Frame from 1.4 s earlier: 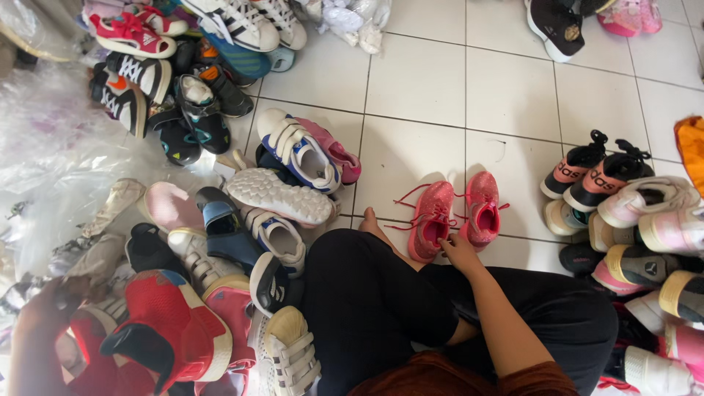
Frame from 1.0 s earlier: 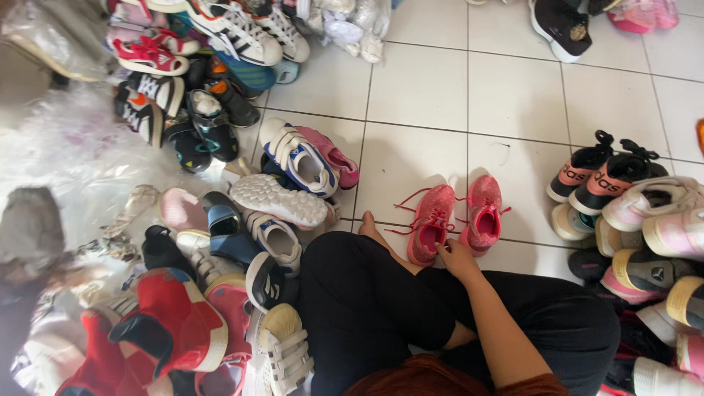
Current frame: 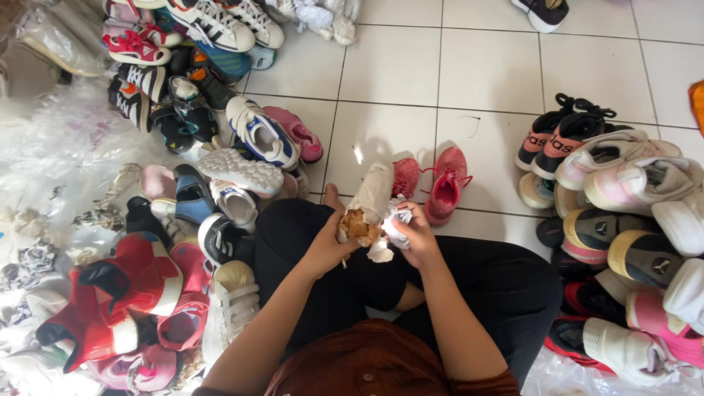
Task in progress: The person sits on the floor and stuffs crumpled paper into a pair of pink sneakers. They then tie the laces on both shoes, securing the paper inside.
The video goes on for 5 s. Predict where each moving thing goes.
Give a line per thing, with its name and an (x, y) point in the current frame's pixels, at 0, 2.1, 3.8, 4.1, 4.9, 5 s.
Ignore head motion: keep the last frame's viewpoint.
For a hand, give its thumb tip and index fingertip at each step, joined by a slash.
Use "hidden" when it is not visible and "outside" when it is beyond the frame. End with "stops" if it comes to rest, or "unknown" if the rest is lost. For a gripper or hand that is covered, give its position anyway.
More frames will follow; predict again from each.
beige and brown paper wad: (367, 205) (372, 248) (364, 170) stops
crumpled white paper wad: (396, 224) (379, 260) (353, 239) (364, 237) (369, 244) (366, 251)
left hand: (367, 240)/(351, 212) (27, 367)/(12, 392) unknown
right hand: (393, 221)/(399, 208) (371, 246)/(369, 233) (345, 230)/(349, 236) (359, 230)/(360, 234) (367, 257)/(370, 241) (366, 259)/(369, 238)

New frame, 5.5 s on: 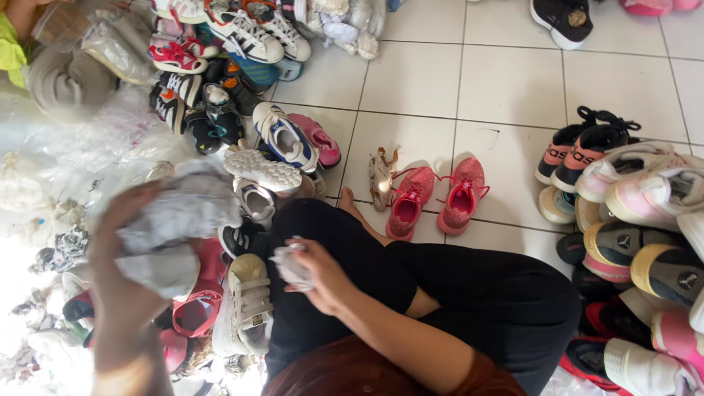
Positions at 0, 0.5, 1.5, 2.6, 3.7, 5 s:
beige and brown paper wad: (382, 178) (382, 178) (385, 173) (408, 168) (422, 179) (444, 173)
crumpled white paper wad: (294, 266) (264, 217) (461, 170) (484, 221) (491, 203) (491, 203)
left hand: (182, 244)/(175, 196) (248, 210)/(272, 189) (398, 183)/(374, 156) (392, 179)/(389, 156) (400, 150)/(406, 158) (398, 193)/(399, 182)
right hand: (294, 253)/(287, 243) (323, 221)/(305, 205) (455, 174)/(471, 161) (486, 206)/(525, 191) (430, 196)/(435, 169) (448, 185)/(465, 162)

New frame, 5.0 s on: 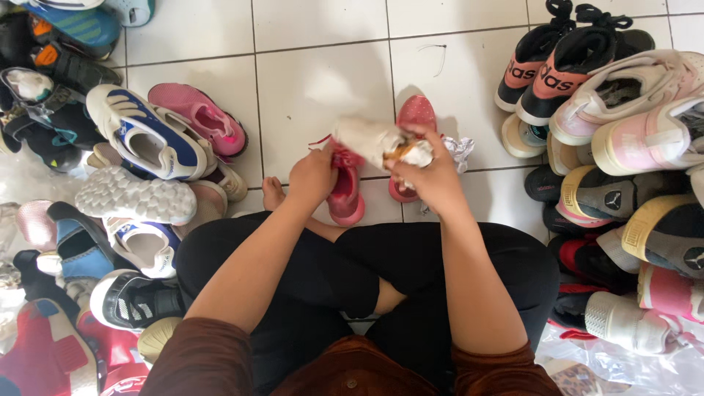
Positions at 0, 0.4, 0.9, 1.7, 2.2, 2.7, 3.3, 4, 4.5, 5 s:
pink sneaker with red laces: (344, 187) (330, 156) (326, 145) (330, 148) (321, 144) (318, 143) (331, 153) (336, 156) (343, 138) (367, 129)
beige and brown paper wad: (381, 144) (358, 180) (341, 174) (344, 180) (338, 173) (337, 168) (341, 180) (339, 177) (350, 178) (332, 165)
left hand: (332, 171)/(331, 155) (333, 164)/(325, 166) (327, 167)/(323, 171) (324, 165)/(322, 162) (322, 163)/(318, 171) (323, 158)/(321, 167) (332, 165)/(312, 143) (339, 178)/(304, 149) (334, 213)/(302, 149) (359, 223)/(328, 148)
right hand: (388, 169)/(405, 128) (372, 198)/(367, 176) (348, 184)/(344, 173) (352, 198)/(356, 173) (350, 187)/(344, 176) (346, 179)/(343, 168) (348, 185)/(355, 158) (353, 179)/(355, 166) (368, 168)/(367, 164) (379, 188)/(375, 177)

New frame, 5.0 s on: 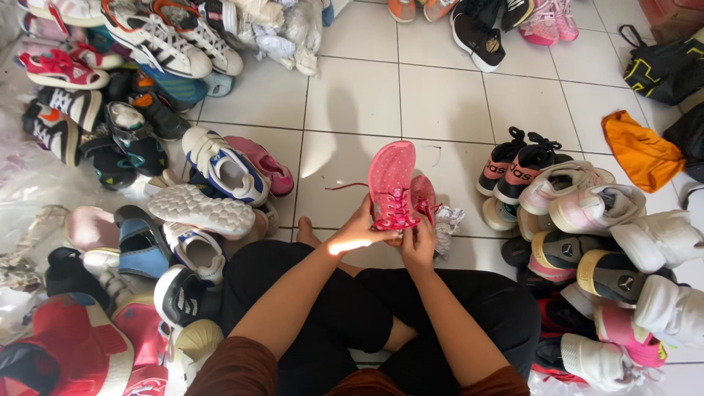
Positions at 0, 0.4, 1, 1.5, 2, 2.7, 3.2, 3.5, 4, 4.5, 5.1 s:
pink sneaker with red laces: (393, 187) (366, 173) (321, 195) (327, 200) stops
pink sneaker with red laces: (424, 200) (424, 200) (424, 200) (424, 200) (424, 200) (424, 200) (424, 200) (424, 200) (424, 200) (424, 200) (404, 207)
beige and brown paper wad: (364, 210) (353, 203) (338, 194) hidden hidden (328, 215) stops
crumpled white paper wad: (447, 228) (447, 228) (443, 236) (444, 232) (435, 214) (387, 224) (375, 199) (386, 199) (463, 192) (431, 210) (434, 210)
left hand: (402, 236)/(378, 186) (392, 207)/(370, 189) (345, 201)/(323, 209) (333, 207)/(324, 214) (372, 207)/(353, 182) (398, 242)/(393, 200) (388, 206)/(363, 183) (391, 215)/(373, 173) (388, 206)/(379, 180) (364, 252)/(360, 250) (377, 236)/(372, 229)
right hand: (408, 222)/(406, 213) (479, 203)/(480, 199) (432, 230)/(463, 211) (448, 229)/(463, 219) (452, 208)/(453, 202) (391, 217)/(394, 213) (399, 201)/(392, 196) (390, 200)/(391, 194) (438, 195)/(467, 188) (415, 216)/(441, 208) (413, 216)/(441, 213)

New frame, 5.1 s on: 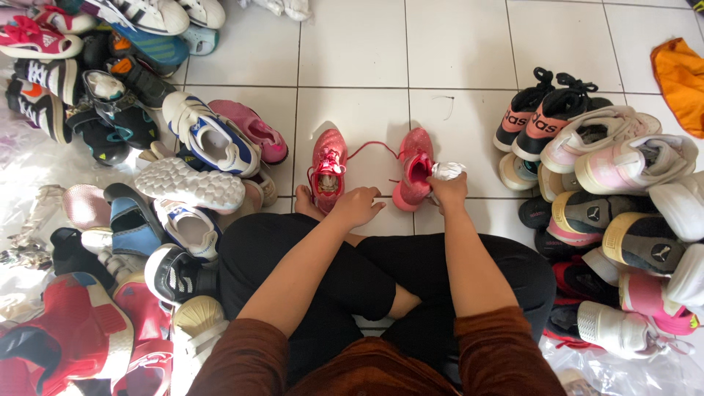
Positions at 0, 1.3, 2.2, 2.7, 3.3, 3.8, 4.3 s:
pink sneaker with red laces: (412, 168) (461, 91) (384, 119) stops
crumpled white paper wad: (447, 171) (489, 139) (416, 169) (387, 163) (390, 155) (389, 156) (397, 153)
left hand: (382, 203)/(377, 195) (376, 162)/(378, 163) (341, 152)/(334, 145) (400, 173)/(387, 146) (387, 142)/(376, 134) (392, 155)/(379, 135) (393, 162)/(379, 143)
right hand: (422, 178)/(455, 173) (468, 148)/(507, 131) (403, 190)/(421, 166) (381, 191)/(399, 135) (412, 151)/(416, 139) (415, 147)/(424, 137) (391, 168)/(414, 153)

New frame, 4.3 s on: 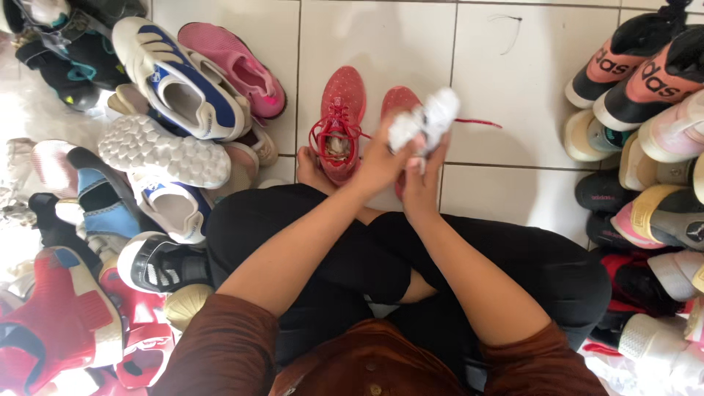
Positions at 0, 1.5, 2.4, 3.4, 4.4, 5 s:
pink sneaker with red laces: (398, 116) (394, 139) (387, 152) (390, 151) (395, 152) (395, 157)
crumpled white paper wad: (424, 123) (412, 180) (413, 177) (405, 183) (411, 168) (404, 175)
left hand: (416, 138)/(401, 105) (407, 158)/(399, 154) (398, 158)/(393, 155) (396, 158)/(392, 152) (407, 160)/(395, 132) (403, 184)/(388, 168)
right hand: (413, 148)/(447, 122) (419, 191)/(418, 173) (410, 184)/(420, 165) (404, 200)/(410, 163) (413, 177)/(421, 151) (422, 180)/(420, 178)

